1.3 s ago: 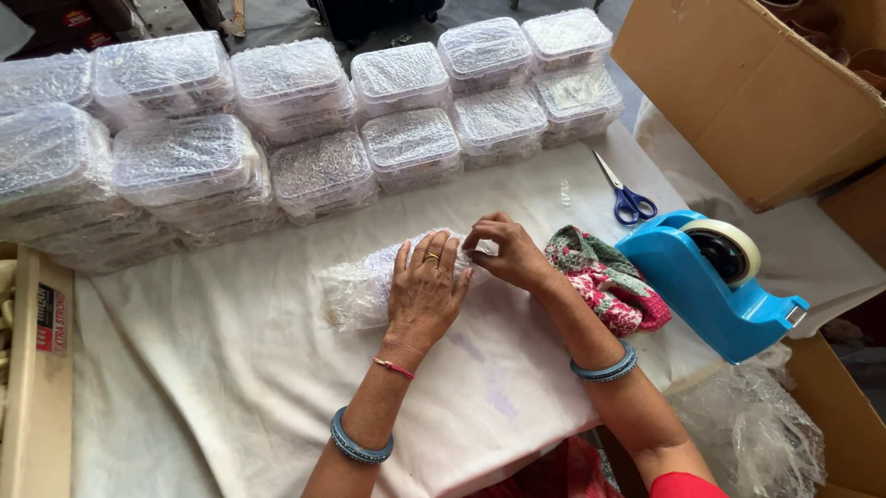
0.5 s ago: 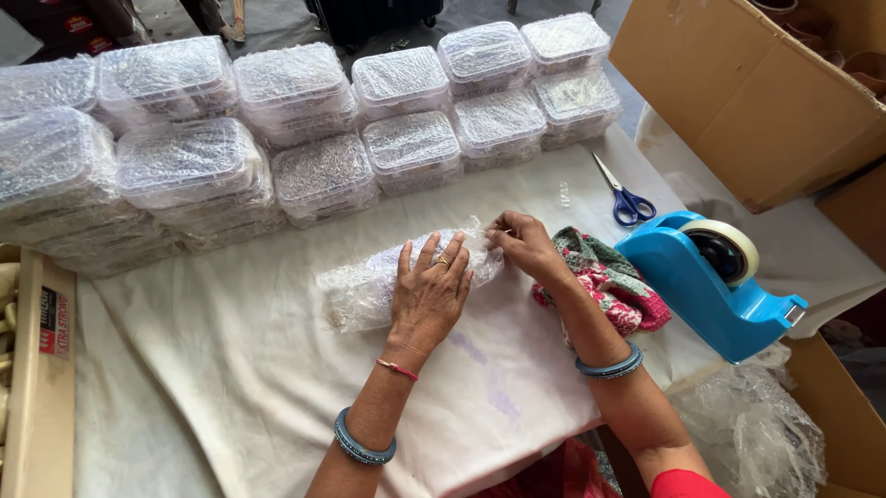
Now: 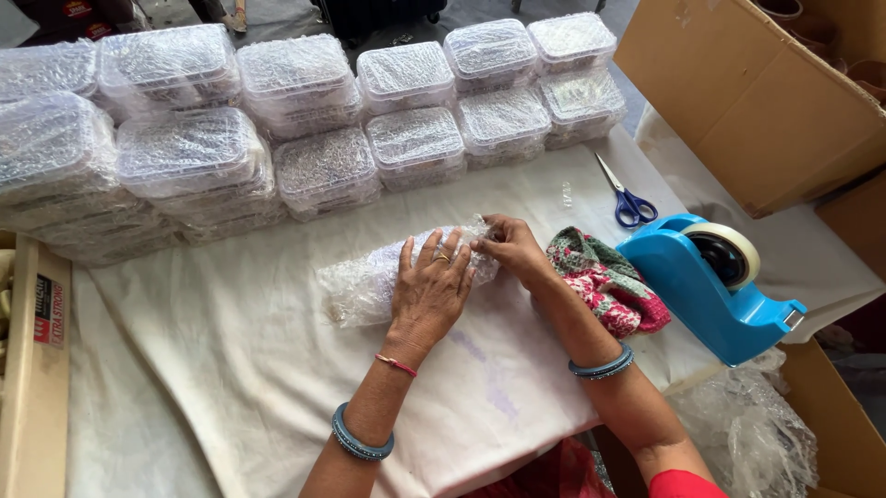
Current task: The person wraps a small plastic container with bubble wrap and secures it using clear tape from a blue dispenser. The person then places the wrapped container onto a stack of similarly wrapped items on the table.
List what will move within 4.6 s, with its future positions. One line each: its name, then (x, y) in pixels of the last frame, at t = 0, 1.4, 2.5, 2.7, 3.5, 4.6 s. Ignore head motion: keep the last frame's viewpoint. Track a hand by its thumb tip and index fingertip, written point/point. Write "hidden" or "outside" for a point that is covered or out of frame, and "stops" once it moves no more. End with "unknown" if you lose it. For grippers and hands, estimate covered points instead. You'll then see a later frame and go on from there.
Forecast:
small plastic container in bubble wrap: (393, 278) (392, 282) (395, 282) (394, 282) (392, 280) (450, 243)
left hand: (473, 272)/(466, 246) (472, 274)/(459, 238) (476, 275)/(459, 254) (476, 275)/(447, 237) (463, 272)/(450, 251) (475, 277)/(466, 245)
right hand: (474, 242)/(477, 220) (480, 258)/(472, 239) (475, 246)/(470, 241) (464, 254)/(460, 246) (462, 248)/(464, 251) (481, 231)/(500, 208)

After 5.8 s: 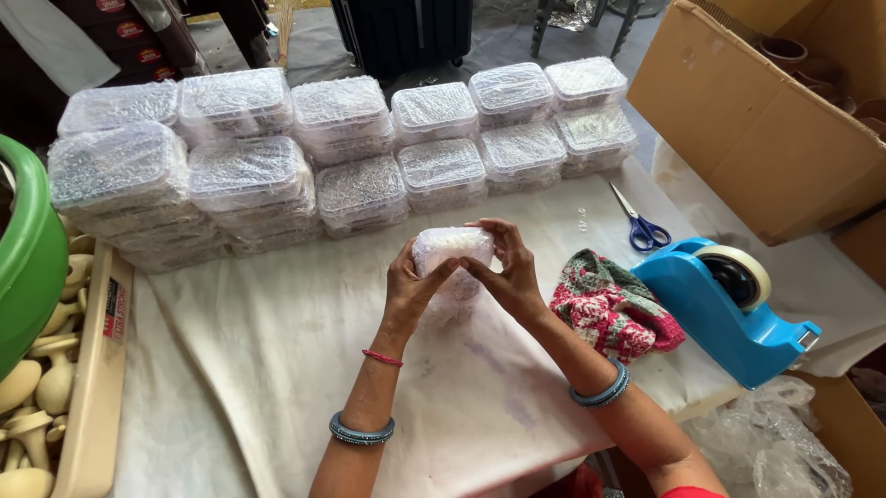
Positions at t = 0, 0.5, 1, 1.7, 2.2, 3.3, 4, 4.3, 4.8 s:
right hand: (463, 261)/(480, 224) (550, 272)/(564, 232) (850, 317)/(849, 311) (824, 318)/(822, 319) (823, 353)/(819, 353) (460, 221)/(461, 220) (462, 234)/(481, 226) (459, 237)/(477, 230) (462, 243)/(484, 238)

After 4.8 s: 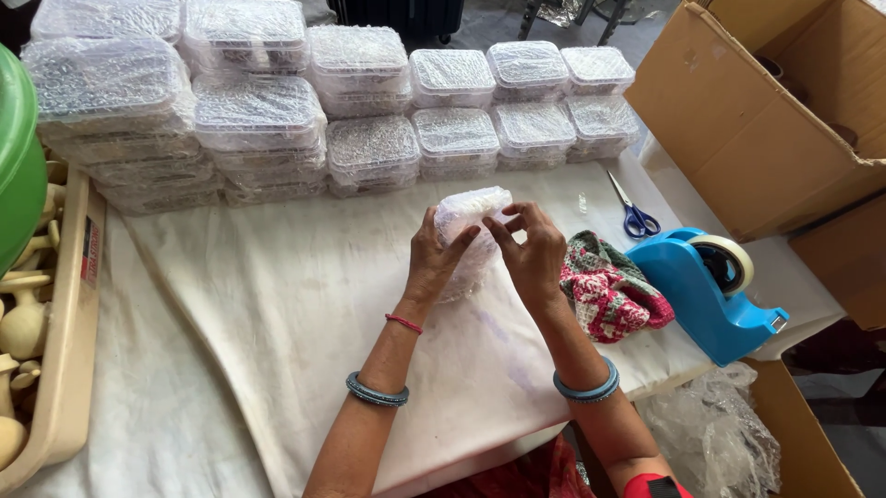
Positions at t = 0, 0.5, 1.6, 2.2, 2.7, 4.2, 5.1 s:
left hand: (478, 228)/(457, 212) (472, 228)/(456, 207) (460, 225)/(478, 196) (458, 211)/(458, 195) (451, 210)/(452, 198) (446, 215)/(448, 202) (446, 217)/(444, 202)
right hand: (487, 221)/(508, 217) (487, 227)/(516, 190) (489, 224)/(507, 180) (493, 240)/(518, 201) (798, 309)/(801, 304) (794, 352)/(797, 357) (474, 221)/(474, 222)

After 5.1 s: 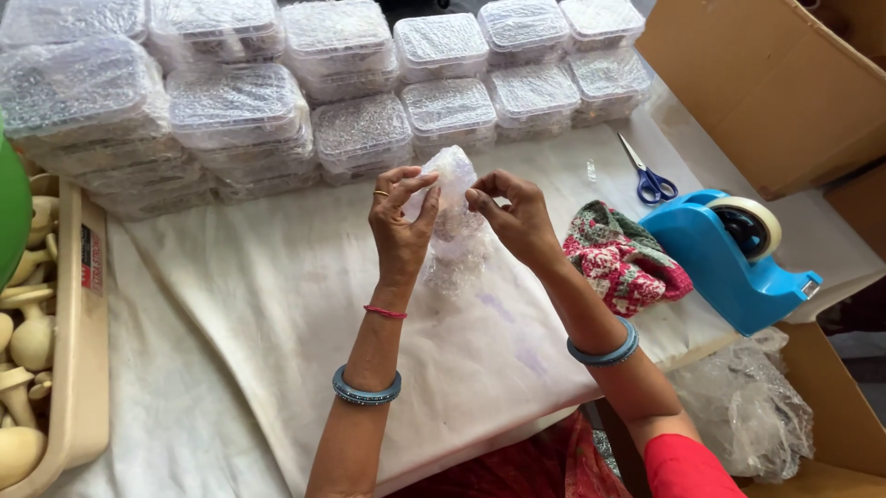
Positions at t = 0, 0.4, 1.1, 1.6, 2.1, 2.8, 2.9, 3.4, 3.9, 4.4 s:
small plastic container in bubble wrap: (451, 210) (451, 208) (435, 209) (408, 205) (409, 201) (430, 182) (446, 185) (445, 222) (445, 217) (447, 208)
left hand: (440, 191)/(436, 176) (443, 191)/(441, 175) (399, 192)/(393, 179) (364, 194)/(341, 178) (363, 196)/(338, 183) (405, 205)/(382, 181) (432, 216)/(404, 191) (427, 205)/(430, 190) (439, 209)/(430, 182) (434, 185)/(426, 171)
right hand: (470, 193)/(471, 194) (456, 189)/(471, 192) (489, 178)/(493, 181) (448, 247)/(471, 240) (501, 186)/(506, 188) (466, 195)/(454, 207) (470, 196)/(467, 202) (478, 227)/(459, 193) (471, 210)/(466, 174) (472, 211)/(469, 171)

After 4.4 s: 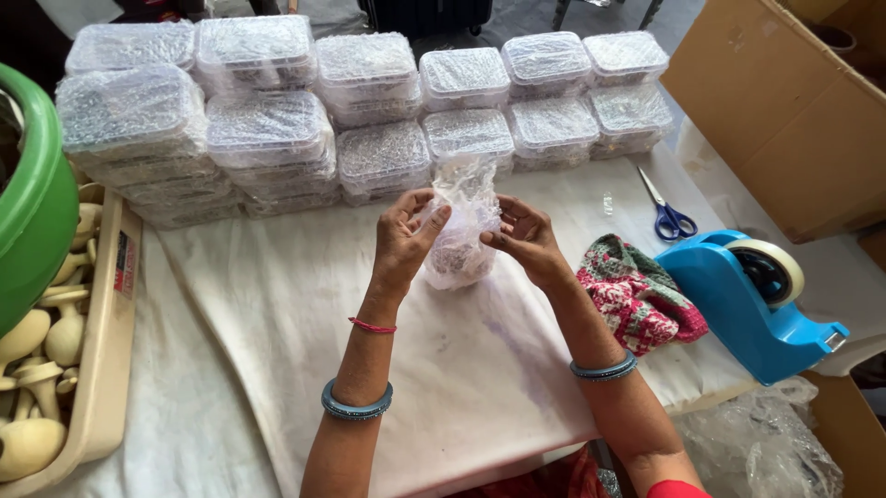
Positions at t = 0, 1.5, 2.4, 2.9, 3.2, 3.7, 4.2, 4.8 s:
small plastic container in bubble wrap: (461, 232) (456, 230) (475, 229) (480, 233) (474, 230) (487, 229) (473, 232) (476, 236)
left hand: (449, 209)/(443, 196) (462, 215)/(445, 198) (479, 214)/(472, 196) (486, 216)/(477, 192) (475, 214)/(464, 184) (496, 228)/(482, 193) (483, 214)/(470, 202) (488, 223)/(473, 186)
right hand: (485, 237)/(484, 197) (474, 230)/(478, 225) (496, 217)/(502, 196) (504, 215)/(504, 197) (513, 212)/(514, 186) (517, 208)/(528, 215) (494, 218)/(497, 212) (489, 220)/(512, 181)

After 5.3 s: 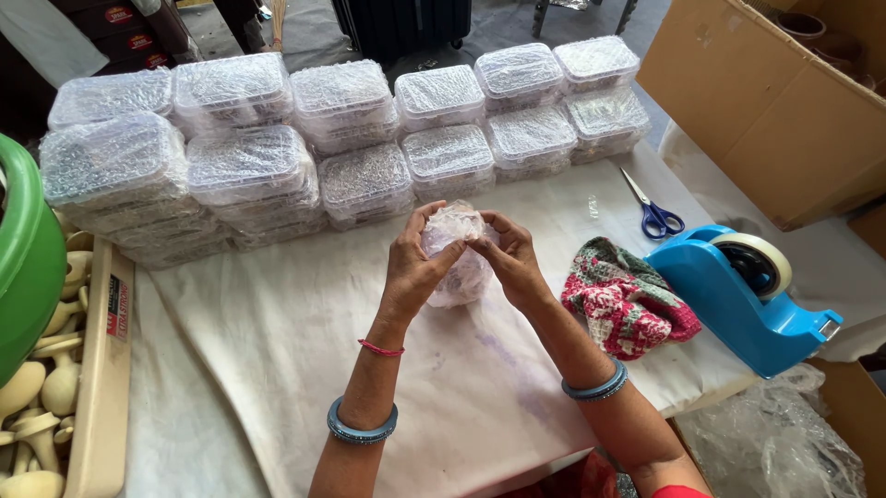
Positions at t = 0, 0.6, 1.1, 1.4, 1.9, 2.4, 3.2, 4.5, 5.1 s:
left hand: (465, 242)/(446, 203) (444, 225)/(433, 228) (469, 250)/(455, 237) (471, 248)/(459, 233) (459, 244)/(443, 224) (448, 254)/(455, 217) (451, 245)/(450, 220) (464, 243)/(430, 201) (470, 253)/(435, 227)
right hand: (473, 239)/(467, 218) (470, 237)/(470, 220) (476, 231)/(480, 218) (474, 230)/(489, 187) (461, 248)/(455, 240) (460, 251)/(453, 245) (460, 248)/(465, 239) (463, 243)/(473, 198) (449, 254)/(469, 207)

